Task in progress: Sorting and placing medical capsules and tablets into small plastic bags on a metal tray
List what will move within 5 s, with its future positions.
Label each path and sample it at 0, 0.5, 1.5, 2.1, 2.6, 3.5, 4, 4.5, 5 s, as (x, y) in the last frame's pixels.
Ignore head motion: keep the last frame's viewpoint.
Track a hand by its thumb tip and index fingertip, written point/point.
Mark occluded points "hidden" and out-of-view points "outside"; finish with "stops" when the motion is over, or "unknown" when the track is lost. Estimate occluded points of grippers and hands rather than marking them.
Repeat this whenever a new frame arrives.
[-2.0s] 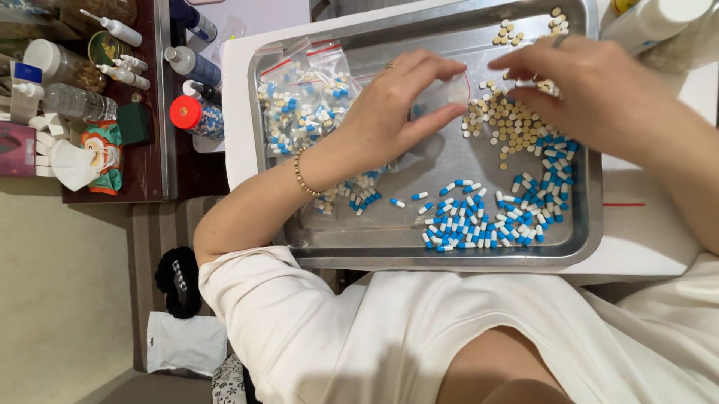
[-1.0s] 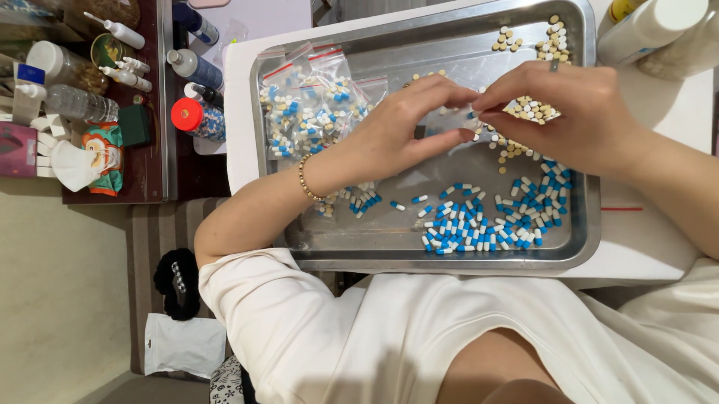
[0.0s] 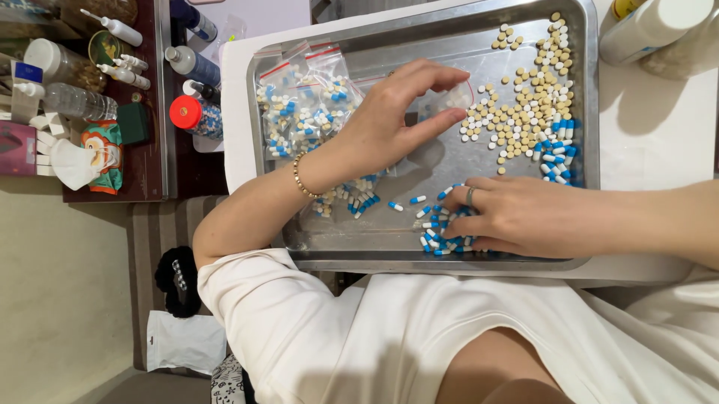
small clear zip bag with a few pills: (447, 102) (449, 105) (456, 119) (459, 106) (444, 93) (449, 107) (444, 96) (446, 92) (444, 102)
few blue and white capsules: (458, 213) (481, 186) (475, 114) (448, 105) (426, 98) (435, 116) (428, 107) (429, 112) (430, 116)
left hand: (460, 115)/(466, 81) (462, 120)/(468, 86) (470, 133)/(481, 99) (467, 124)/(477, 84) (454, 101)/(464, 66) (463, 120)/(474, 85) (458, 108)/(466, 67) (455, 103)/(462, 58) (461, 117)/(468, 76)
right hand: (472, 248)/(448, 235) (499, 199)/(482, 195) (481, 129)/(480, 112) (493, 95)/(488, 90) (493, 85)/(479, 79) (485, 91)/(475, 80) (512, 88)/(488, 52) (497, 92)/(468, 61) (505, 81)/(482, 45)

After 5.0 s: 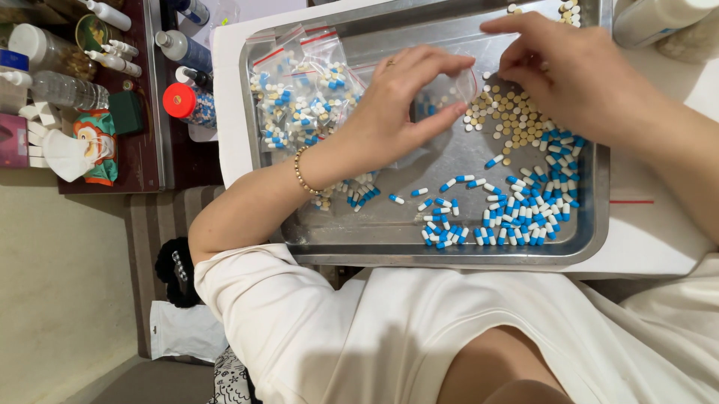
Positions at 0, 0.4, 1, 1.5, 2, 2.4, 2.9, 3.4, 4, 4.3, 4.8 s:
small clear zip bag with a few pills: (447, 92) (457, 100) (453, 96) (451, 95) (454, 99) (455, 95) (454, 94) (452, 95) (451, 98) (453, 97) (452, 65)
left hand: (465, 108)/(473, 64) (470, 117)/(479, 78) (466, 112)/(477, 70) (466, 110)/(475, 72) (466, 112)/(476, 77) (465, 112)/(476, 72) (465, 113)/(478, 72) (465, 112)/(475, 71) (462, 113)/(474, 72) (461, 112)/(474, 71) (454, 83)/(466, 41)
right hand: (511, 69)/(487, 30) (514, 40)/(519, 14) (511, 31)/(485, 2) (504, 57)/(480, 37) (487, 92)/(479, 57) (528, 31)/(514, 1) (515, 50)/(488, 10) (500, 64)/(491, 18) (487, 91)/(481, 55) (490, 86)/(481, 54) (529, 23)/(540, 8)

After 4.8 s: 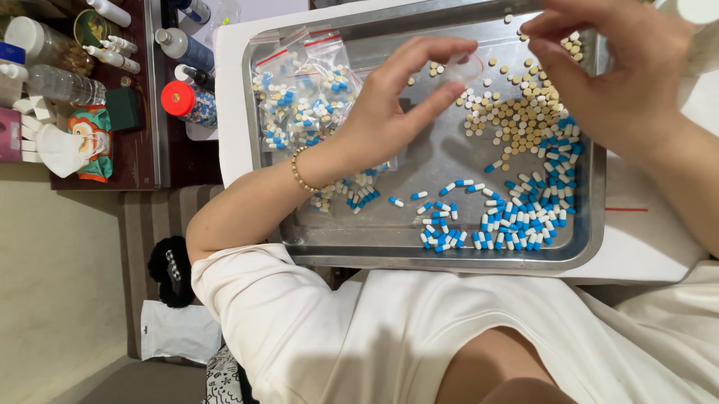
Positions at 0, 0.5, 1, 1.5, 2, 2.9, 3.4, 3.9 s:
small clear zip bag with a few pills: (458, 70) (447, 63) (452, 62) (440, 84) (438, 82) (451, 107) (459, 103) (458, 104)
few blue and white capsules: hidden (452, 83) (432, 92) (416, 99) (413, 96) hidden hidden hidden
left hand: (460, 87)/(473, 47) (422, 53)/(462, 14) (444, 77)/(467, 36) (465, 96)/(467, 51) (467, 91)/(466, 47) (472, 120)/(476, 89) (471, 120)/(480, 82) (474, 122)/(483, 86)
right hand: (533, 31)/(544, 17) (540, 37)/(537, 15) (534, 62)/(513, 7) (520, 75)/(495, 19) (525, 61)/(503, 16) (503, 90)/(522, 12) unknown

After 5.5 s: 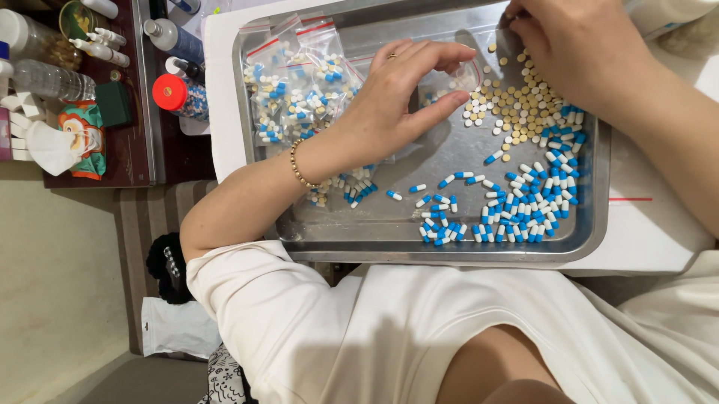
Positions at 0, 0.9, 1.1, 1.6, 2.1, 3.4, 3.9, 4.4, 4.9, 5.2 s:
small clear zip bag with a few pills: (452, 82) (448, 91) (451, 89) (449, 77) (448, 76) (458, 78) (456, 87) (466, 74) (473, 69) (457, 98)
few blue and white capsules: hidden hidden hidden hidden hidden hidden hidden (474, 90) (476, 89) (468, 117)
left hand: (467, 98)/(472, 59) (466, 106)/(474, 68) (466, 104)/(473, 66) (461, 90)/(468, 51) (460, 92)/(467, 55) (462, 97)/(463, 59) (463, 103)/(455, 58) (448, 67)/(441, 16) (449, 70)/(443, 10) (466, 107)/(469, 90)

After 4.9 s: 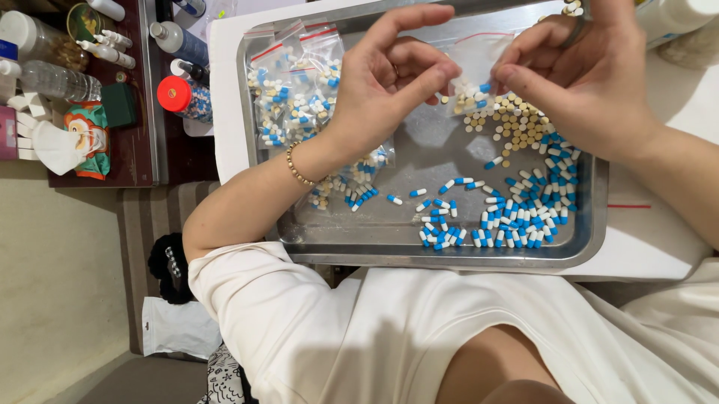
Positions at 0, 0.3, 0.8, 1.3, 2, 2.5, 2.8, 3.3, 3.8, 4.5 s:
small clear zip bag with a few pills: (477, 74) (461, 103) (462, 109) (469, 127) (476, 137) (318, 73) (318, 79) hidden hidden hidden
zip bag filled with mixed pills: (362, 183) (362, 183) (362, 183) (362, 183) (362, 183) (362, 183) (362, 183) (362, 183) (362, 183) (389, 190)
blue and white capsule: hidden hidden hidden hidden hidden (411, 127) (411, 127) (411, 127) (411, 127) (439, 114)
few blue and white capsules: (481, 94) (472, 122) (466, 123) (471, 136) hidden hidden hidden hidden hidden hidden
left hand: (453, 75)/(448, 16) (470, 112)/(474, 95) (464, 102)/(470, 99) (466, 116)/(468, 104) (473, 134)/(486, 119) (302, 41)/(302, 57) (281, 57)/(267, 68) (348, 125)/(346, 75) (406, 140)/(385, 124) (413, 109)/(423, 100)
right hand: (498, 76)/outside (485, 106)/(509, 14) (482, 114)/(487, 38) (477, 115)/(484, 94) (490, 124)/(506, 115) (510, 109)/(505, 102) (595, 138)/(585, 109) (669, 189)/(640, 173) (624, 226)/(605, 206) (638, 225)/(620, 210)

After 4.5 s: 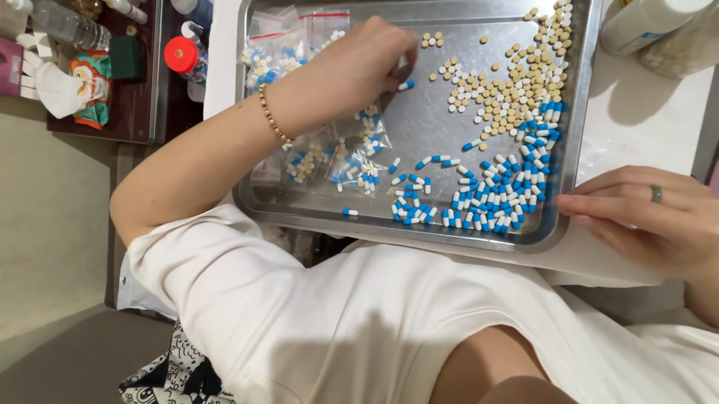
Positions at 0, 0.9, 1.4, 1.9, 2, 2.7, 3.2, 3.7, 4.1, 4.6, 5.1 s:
empty clear zip bag with red seal: hidden (593, 184) (589, 188) (602, 160) (515, 135) (451, 42) (424, 85) (428, 90) (429, 117) (444, 90) (449, 120)
zip bag filled with mixed pills: (359, 164) hidden hidden (337, 172) stops
left hand: (392, 88)/(402, 80) (450, 194)/(443, 183) (464, 169)/(459, 156) (438, 110)/(456, 67) (446, 111)/(464, 54) (415, 54)/(422, 57) (420, 102)/(414, 97) (419, 103)/(413, 102) (416, 104)/(397, 110) (436, 101)/(452, 55) (440, 116)/(464, 90)
right hand: (579, 216)/(564, 199) (584, 207)/(590, 157) (592, 196)/(588, 166) (616, 138)/(635, 110) (558, 120)/(573, 85) (495, 24)/(530, 2) (434, 108)/(431, 75) (438, 104)/(435, 75) (442, 122)/(456, 106) (454, 97)/(482, 59) (441, 102)/(444, 22)

